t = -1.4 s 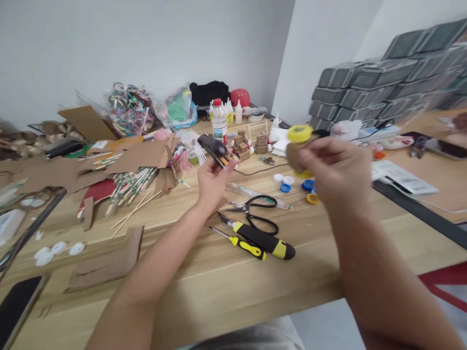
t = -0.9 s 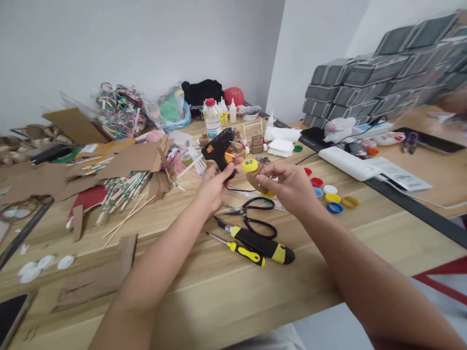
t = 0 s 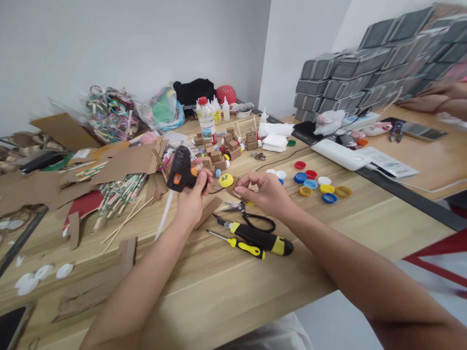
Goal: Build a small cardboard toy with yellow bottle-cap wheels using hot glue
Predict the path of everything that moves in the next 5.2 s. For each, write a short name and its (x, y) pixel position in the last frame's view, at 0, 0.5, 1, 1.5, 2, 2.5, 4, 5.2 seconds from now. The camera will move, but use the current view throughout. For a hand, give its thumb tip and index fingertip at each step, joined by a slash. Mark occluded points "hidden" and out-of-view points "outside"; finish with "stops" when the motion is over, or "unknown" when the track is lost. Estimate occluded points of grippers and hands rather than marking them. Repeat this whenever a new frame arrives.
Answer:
black hot glue gun: (182, 169) (205, 181) (213, 189) (215, 187) (216, 186) (216, 187) (214, 181) (214, 182)
cardboard axle assembly with yellow bottle-cap wheels: (233, 187) (243, 178) (249, 173) stops
left hand: (211, 168)/(204, 166) (225, 186)/(219, 186) (233, 188)/(227, 194) (235, 188)/(226, 194) (232, 186)/(226, 197) (233, 187)/(226, 198) (221, 182)/(221, 194) (219, 181)/(217, 201)
right hand: (231, 189)/(237, 195) (243, 178)/(243, 186) (252, 168)/(251, 179) stops

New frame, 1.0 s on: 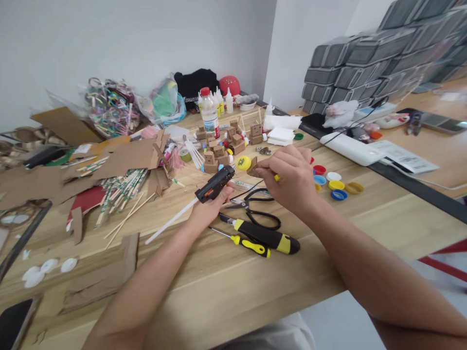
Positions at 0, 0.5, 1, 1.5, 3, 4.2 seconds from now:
left hand: (237, 184)/(230, 190) (239, 184)/(229, 191) (236, 182)/(229, 193) (237, 183)/(229, 195) (224, 178)/(224, 190) (222, 177)/(220, 198)

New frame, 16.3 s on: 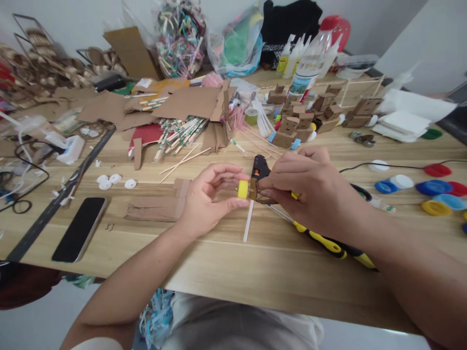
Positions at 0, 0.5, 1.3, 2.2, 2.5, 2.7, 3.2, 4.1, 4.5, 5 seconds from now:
cardboard axle assembly with yellow bottle-cap wheels: (254, 192) (255, 184) (256, 175) (246, 186) (247, 187) (247, 186) (255, 168) (236, 179) (217, 185) (218, 188)
left hand: (256, 204)/(239, 171) (253, 204)/(240, 160) (235, 176)/(229, 170) (239, 186)/(223, 160) (239, 187)/(223, 159) (239, 187)/(224, 157) (224, 169)/(213, 152) (204, 153)/(195, 144) (192, 141)/(181, 135) (195, 144)/(190, 137)
right hand: (265, 181)/(264, 201) (263, 176)/(261, 194) (255, 175)/(254, 187) (249, 185)/(250, 199) (248, 188)/(250, 202) (249, 186)/(248, 199) (265, 164)/(261, 178) (241, 172)/(243, 183) (221, 181)/(223, 189) (222, 185)/(223, 187)

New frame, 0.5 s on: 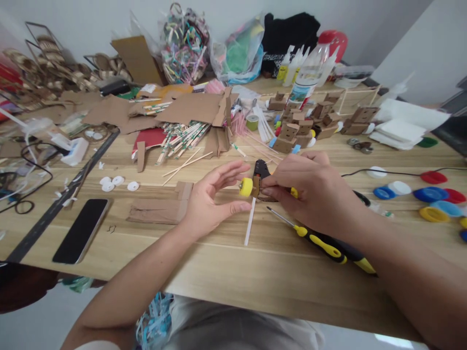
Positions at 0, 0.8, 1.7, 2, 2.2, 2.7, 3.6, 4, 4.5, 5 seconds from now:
cardboard axle assembly with yellow bottle-cap wheels: (256, 189) (257, 179) (248, 190) (249, 191) (248, 190) (256, 172) (237, 183) (218, 188) (219, 192) (232, 191)
left hand: (255, 208)/(242, 165) (237, 180)/(231, 174) (242, 190)/(225, 164) (241, 191)/(226, 163) (241, 191)/(226, 162) (226, 173)/(216, 157) (207, 157)/(198, 148) (195, 145)/(184, 140) (198, 149)/(193, 141) (223, 189)/(229, 185)
right hand: (264, 181)/(262, 198) (256, 180)/(256, 191) (251, 189)/(251, 202) (250, 192)/(252, 206) (250, 190)/(249, 202) (266, 169)/(262, 183) (242, 176)/(244, 187) (222, 185)/(224, 193) (223, 188)/(224, 191) (247, 193)/(241, 186)

